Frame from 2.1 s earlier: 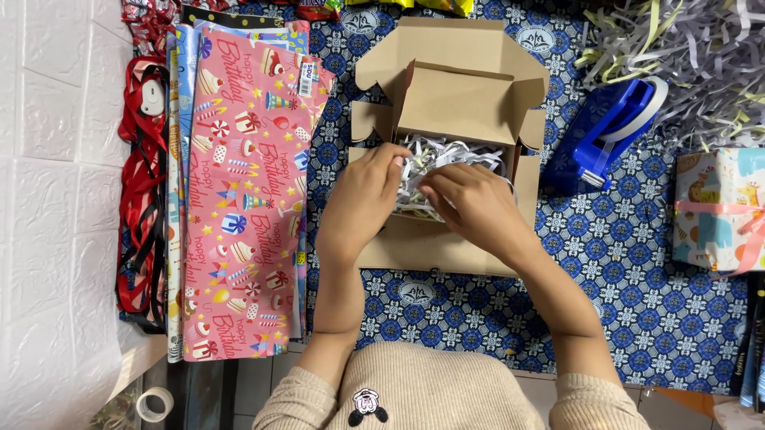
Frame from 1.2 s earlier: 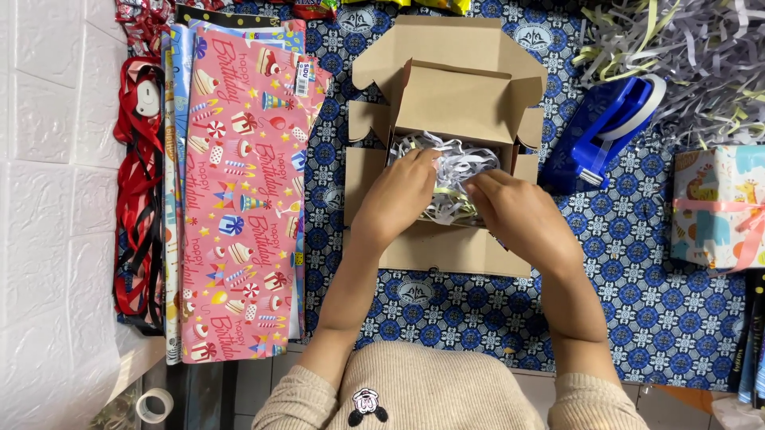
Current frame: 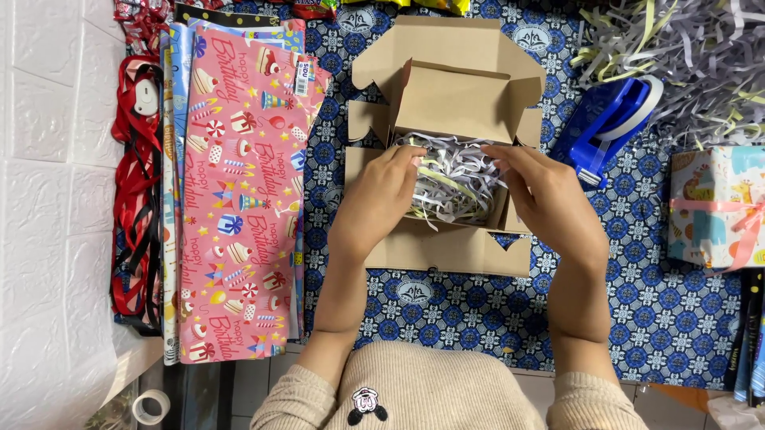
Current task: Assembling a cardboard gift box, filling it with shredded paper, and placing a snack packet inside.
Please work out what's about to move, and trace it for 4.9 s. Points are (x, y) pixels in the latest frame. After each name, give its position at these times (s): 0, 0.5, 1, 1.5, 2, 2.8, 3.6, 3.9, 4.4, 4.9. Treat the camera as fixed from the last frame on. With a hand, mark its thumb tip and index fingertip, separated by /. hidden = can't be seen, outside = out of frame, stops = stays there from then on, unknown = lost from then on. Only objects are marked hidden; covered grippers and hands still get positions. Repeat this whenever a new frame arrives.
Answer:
bunch of white and pale yellow shredded paper: (449, 180) (430, 172) (445, 174) (454, 181) (449, 174) (443, 181) (432, 179) (447, 173) stops
left hand: (411, 164)/(427, 154) (456, 208)/(451, 222) (462, 208)/(448, 224) (444, 169)/(443, 180) (432, 157)/(436, 154) (433, 164)/(433, 151) (390, 146)/(401, 131) (392, 149)/(403, 136) (395, 153)/(406, 139) (400, 154)/(408, 140)
right hand: (513, 169)/(484, 151) (457, 173)/(453, 158) (524, 180)/(515, 167) (505, 196)/(504, 189) (463, 204)/(450, 199) (456, 179)/(453, 158) (447, 178)/(440, 154) (405, 220)/(389, 209) (395, 224)/(394, 206) (391, 220)/(401, 210)

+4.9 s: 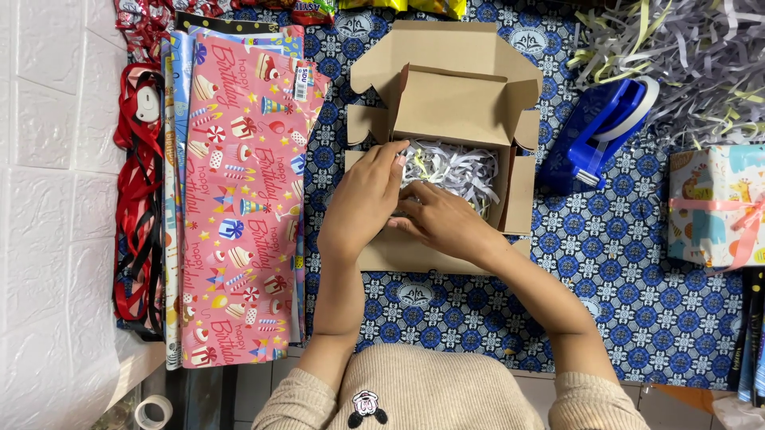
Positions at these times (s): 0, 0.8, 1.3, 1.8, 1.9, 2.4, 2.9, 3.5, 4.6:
left hand: (399, 158)/(408, 143) (406, 159)/(418, 145) (411, 161)/(422, 149) (413, 163)/(424, 150) (412, 163)/(425, 150) (410, 163)/(423, 150) (409, 162)/(421, 151) (408, 161)/(420, 150) (430, 163)/(439, 153)
right hand: (391, 223)/(402, 213) (399, 218)/(404, 216) (436, 199)/(442, 211) (428, 209)/(462, 237) (428, 207)/(460, 235) (434, 221)/(428, 219) (426, 204)/(449, 227) (409, 221)/(403, 220) (445, 184)/(439, 173)

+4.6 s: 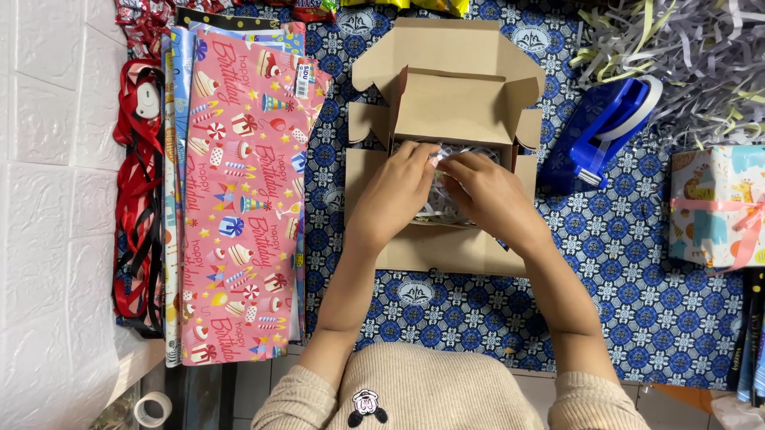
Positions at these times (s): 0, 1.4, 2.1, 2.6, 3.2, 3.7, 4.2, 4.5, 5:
left hand: (431, 160)/(440, 150) (414, 163)/(420, 142) (402, 157)/(408, 137) stops
right hand: (446, 182)/(440, 171) (441, 190)/(432, 163) (429, 192)/(420, 157) (448, 188)/(450, 156) (465, 177)/(454, 157) (464, 185)/(463, 184) (478, 184)/(472, 186) (457, 206)/(463, 215) (434, 190)/(423, 177)

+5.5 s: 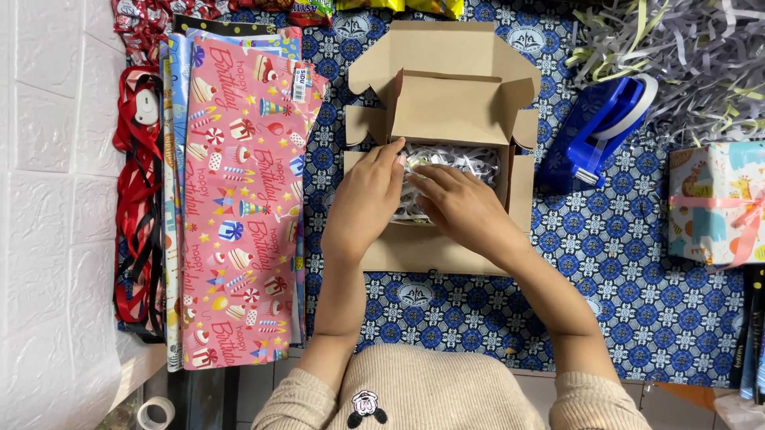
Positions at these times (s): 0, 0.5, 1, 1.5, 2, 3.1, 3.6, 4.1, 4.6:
left hand: (399, 158)/(405, 139) (397, 158)/(403, 139) (398, 158)/(404, 139) (418, 163)/(426, 145) (428, 169)/(422, 175) (438, 171)/(426, 164) (435, 170)/(420, 164) (436, 173)/(424, 164) (406, 163)/(408, 147)
right hand: (421, 200)/(410, 181) (415, 206)/(406, 193) (436, 192)/(430, 165) (453, 190)/(445, 169) (438, 200)/(433, 180) (447, 184)/(438, 161) (446, 186)/(444, 161) (446, 189)/(439, 161) (462, 178)/(463, 154)

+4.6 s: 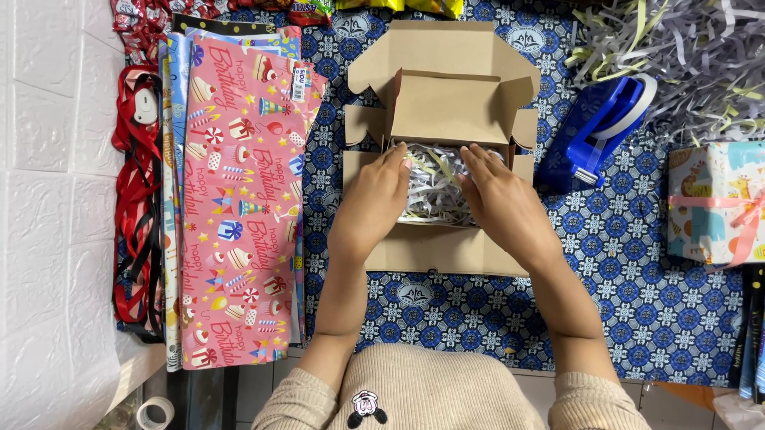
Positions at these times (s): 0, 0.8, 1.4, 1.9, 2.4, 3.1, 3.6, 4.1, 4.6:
left hand: (405, 163)/(407, 146) (382, 156)/(386, 147) (387, 157)/(388, 147) stops
right hand: (461, 178)/(462, 153) (442, 189)/(435, 164) (400, 212)/(390, 198) (387, 217)/(388, 201) (394, 214)/(394, 201) (402, 212)/(404, 206) (443, 198)/(461, 218) (452, 174)/(459, 172) (450, 177)/(455, 179)

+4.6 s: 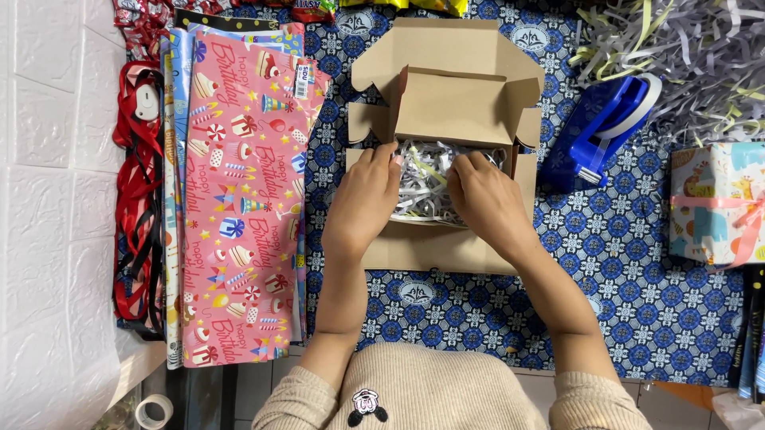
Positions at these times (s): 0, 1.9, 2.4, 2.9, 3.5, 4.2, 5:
bunch of white and pale yellow shredded paper: (438, 183) (468, 217) stops
yellow Choco Soes snack packet: hidden hidden outside (424, 26) (470, 155) (481, 165) (464, 151)
left hand: (395, 158)/(397, 148) (390, 159)/(392, 141) (386, 157)/(390, 138) (373, 130)/(319, 73) (417, 169)/(423, 152) (452, 161)/(424, 146) (434, 162)/(429, 118)
right hand: (453, 175)/(458, 178) (418, 15)/outside outside unknown

